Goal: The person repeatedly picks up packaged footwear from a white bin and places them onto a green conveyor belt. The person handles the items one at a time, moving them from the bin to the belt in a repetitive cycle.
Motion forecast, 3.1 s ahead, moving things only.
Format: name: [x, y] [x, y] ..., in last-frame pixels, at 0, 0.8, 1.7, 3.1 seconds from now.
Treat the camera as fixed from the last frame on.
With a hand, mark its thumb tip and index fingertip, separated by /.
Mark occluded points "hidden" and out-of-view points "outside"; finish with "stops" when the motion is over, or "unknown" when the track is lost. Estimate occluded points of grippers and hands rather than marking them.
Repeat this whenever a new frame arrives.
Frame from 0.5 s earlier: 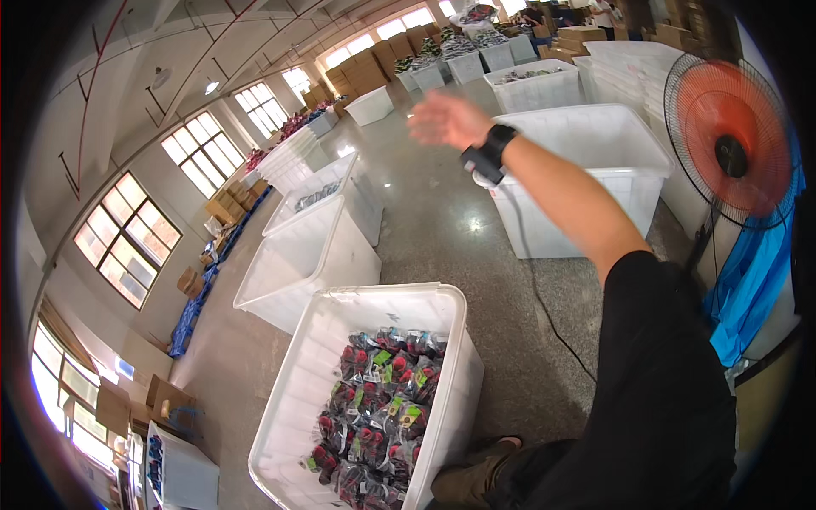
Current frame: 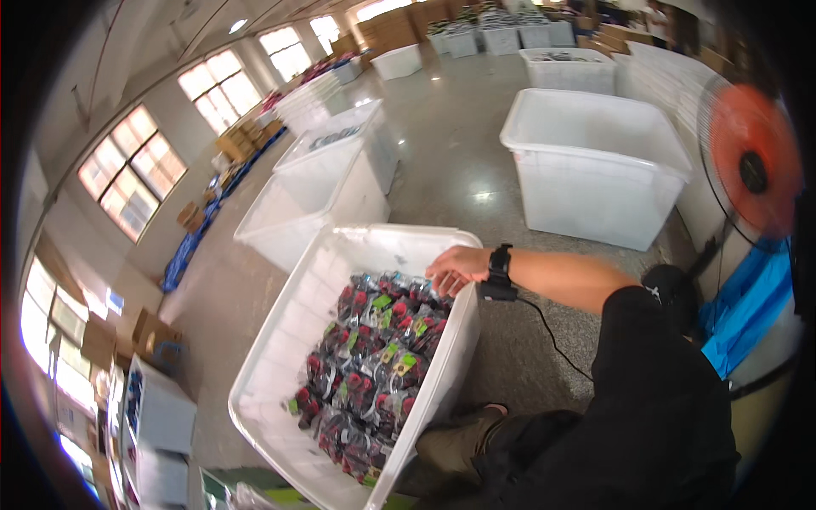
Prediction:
right hand: [427, 269]/[429, 279] [408, 448]/[404, 450] [420, 477]/[417, 476] outside

